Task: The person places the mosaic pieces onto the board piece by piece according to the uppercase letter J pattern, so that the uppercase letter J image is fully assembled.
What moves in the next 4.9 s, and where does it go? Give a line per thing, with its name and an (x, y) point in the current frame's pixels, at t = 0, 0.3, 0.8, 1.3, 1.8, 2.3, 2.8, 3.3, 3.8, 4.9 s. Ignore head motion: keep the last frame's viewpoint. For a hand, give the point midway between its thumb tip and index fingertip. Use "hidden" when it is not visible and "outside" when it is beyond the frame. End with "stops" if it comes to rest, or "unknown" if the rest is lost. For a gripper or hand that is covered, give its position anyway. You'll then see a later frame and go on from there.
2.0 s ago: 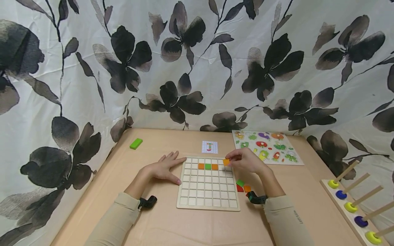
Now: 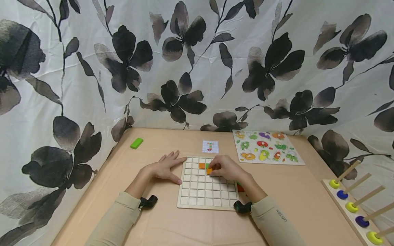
right hand: (208, 173) (207, 173) (207, 174) (207, 174) (208, 171) (216, 164) (225, 165) (235, 172) (239, 177) (239, 182)

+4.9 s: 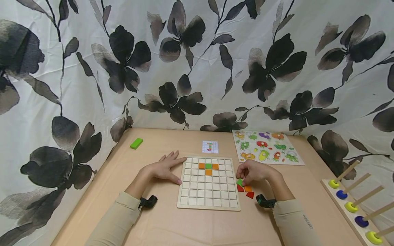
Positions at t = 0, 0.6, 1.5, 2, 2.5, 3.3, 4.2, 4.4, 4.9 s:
green square mosaic tile: (240, 182) (240, 181) (237, 175) (232, 168) (223, 166) (212, 169) (209, 177) stops
right hand: (239, 183) (239, 183) (238, 175) (232, 168) (222, 166) (212, 171) (208, 180) stops

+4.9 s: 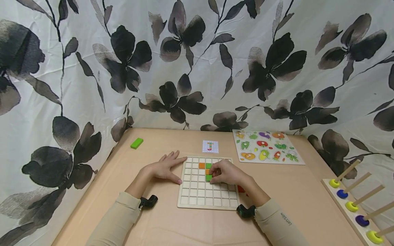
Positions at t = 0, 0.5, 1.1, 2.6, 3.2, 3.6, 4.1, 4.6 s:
right hand: (208, 181) (208, 181) (208, 181) (236, 168) (243, 178) (245, 187) stops

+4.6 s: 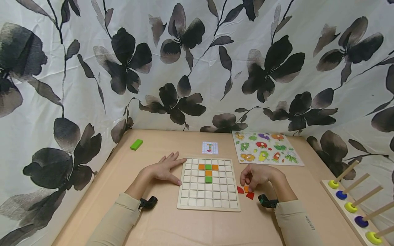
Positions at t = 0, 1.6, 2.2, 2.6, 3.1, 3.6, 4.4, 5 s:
orange square mosaic tile: (247, 189) (246, 189) (247, 189) (246, 185) (244, 180) (238, 173) (228, 168) (220, 172)
right hand: (245, 190) (244, 191) (244, 191) (244, 188) (242, 181) (236, 174) (227, 168) (219, 174)

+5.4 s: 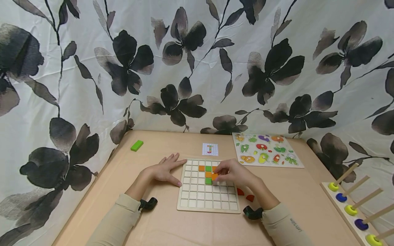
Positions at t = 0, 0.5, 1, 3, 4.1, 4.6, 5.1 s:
orange square mosaic tile: (214, 177) (210, 184) (209, 187) stops
right hand: (213, 179) (209, 187) (208, 190) (215, 178) (239, 186) (239, 191) (239, 191)

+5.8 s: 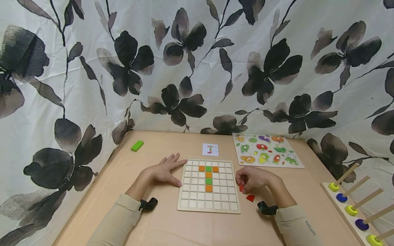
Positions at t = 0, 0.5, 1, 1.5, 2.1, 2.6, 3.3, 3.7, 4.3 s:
red quarter-circle mosaic tile: (241, 187) (242, 185) (240, 181) (234, 178) (228, 178) (221, 181) (213, 188) (210, 192) (210, 195)
right hand: (240, 190) (240, 186) (238, 182) (233, 180) (228, 180) (220, 183) (212, 190) (210, 194) (209, 196)

